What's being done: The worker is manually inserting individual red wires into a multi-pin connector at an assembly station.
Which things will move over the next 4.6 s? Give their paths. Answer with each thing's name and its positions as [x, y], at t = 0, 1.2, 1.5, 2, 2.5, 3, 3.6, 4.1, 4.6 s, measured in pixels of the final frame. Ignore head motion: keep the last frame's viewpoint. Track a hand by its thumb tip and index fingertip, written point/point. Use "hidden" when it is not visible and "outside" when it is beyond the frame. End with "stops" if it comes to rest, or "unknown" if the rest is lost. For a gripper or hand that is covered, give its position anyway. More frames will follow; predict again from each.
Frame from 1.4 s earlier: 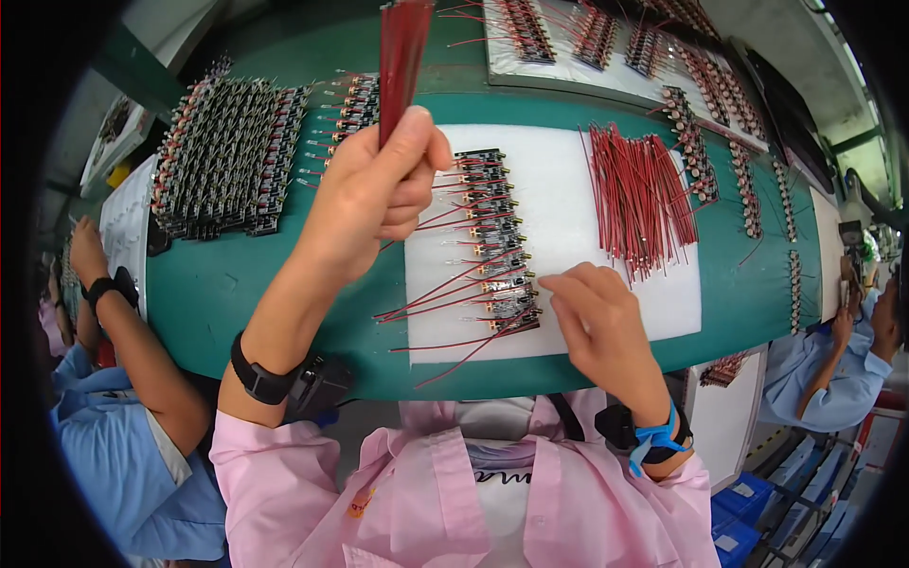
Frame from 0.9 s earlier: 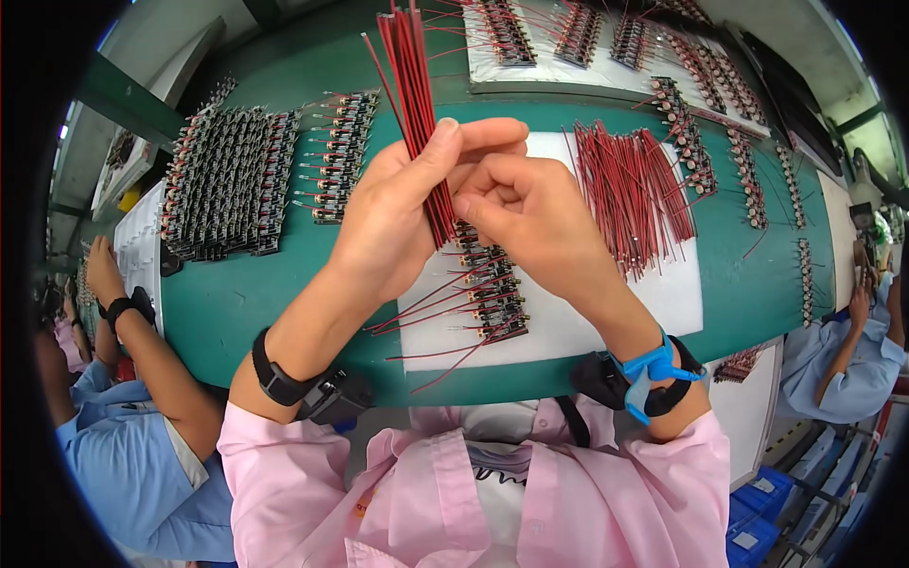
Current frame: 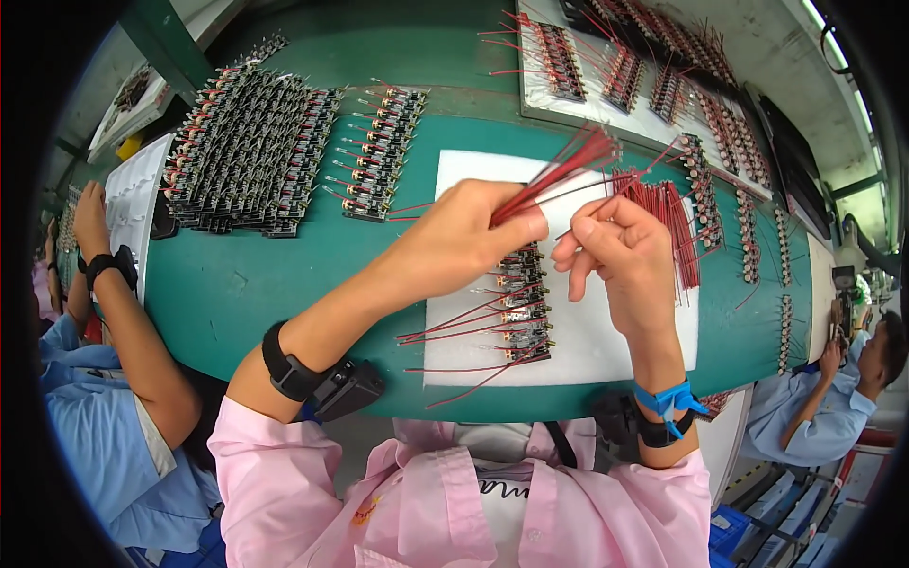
bundle of red wires: [543, 182] [589, 270] [575, 202] [578, 191] [582, 195] [582, 198] [582, 199] [583, 201] [550, 131]
single red wire: [625, 190] [608, 219] [605, 225] [609, 215] [607, 215] [604, 213] [601, 209] [602, 207] [605, 192]
left hand: [542, 210]/[534, 229] [545, 285]/[539, 271] [542, 240]/[535, 228] [537, 218]/[536, 199] [539, 217]/[537, 197] [542, 214]/[536, 195] [547, 218]/[539, 200] [547, 220]/[538, 204] [525, 163]/[499, 152]
right hand: [581, 219]/[574, 225] [573, 281]/[571, 270] [564, 256]/[567, 261] [559, 253]/[567, 261] stops

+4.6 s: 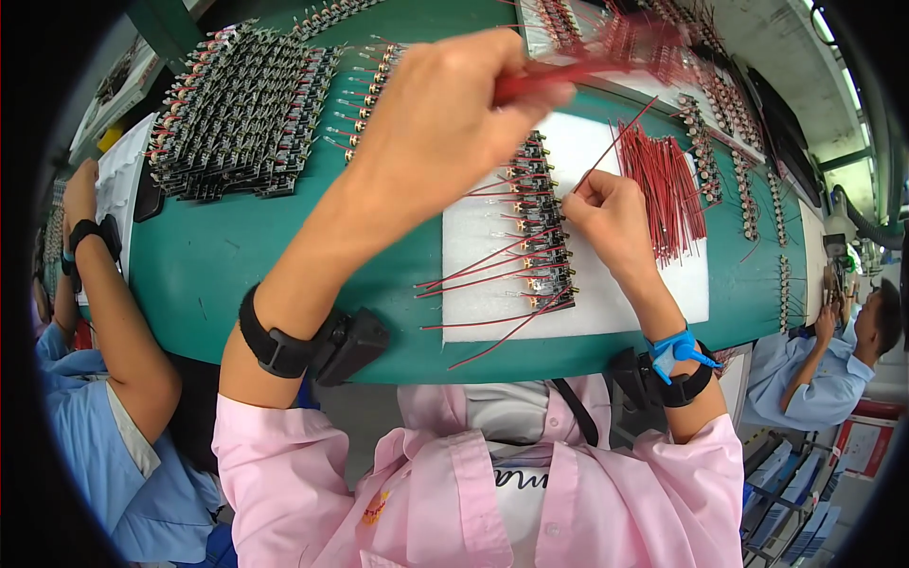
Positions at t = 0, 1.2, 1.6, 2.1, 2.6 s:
bundle of red wires: [575, 68] outside outside [397, 35] [384, 68]
single red wire: [614, 143] [643, 186] [633, 190] [626, 171] [610, 170]
black circuit board strip: [332, 14] [378, 17] [376, 3] [375, 82] [370, 108]
left hand: [552, 96]/[522, 88] [374, 4]/outside outside [367, 57]/[346, 54] [362, 89]/[337, 92]
right hand: [572, 201]/[579, 210] [578, 223]/[580, 225] [580, 219]/[579, 221] [578, 200]/[579, 204] [575, 203]/[576, 206]

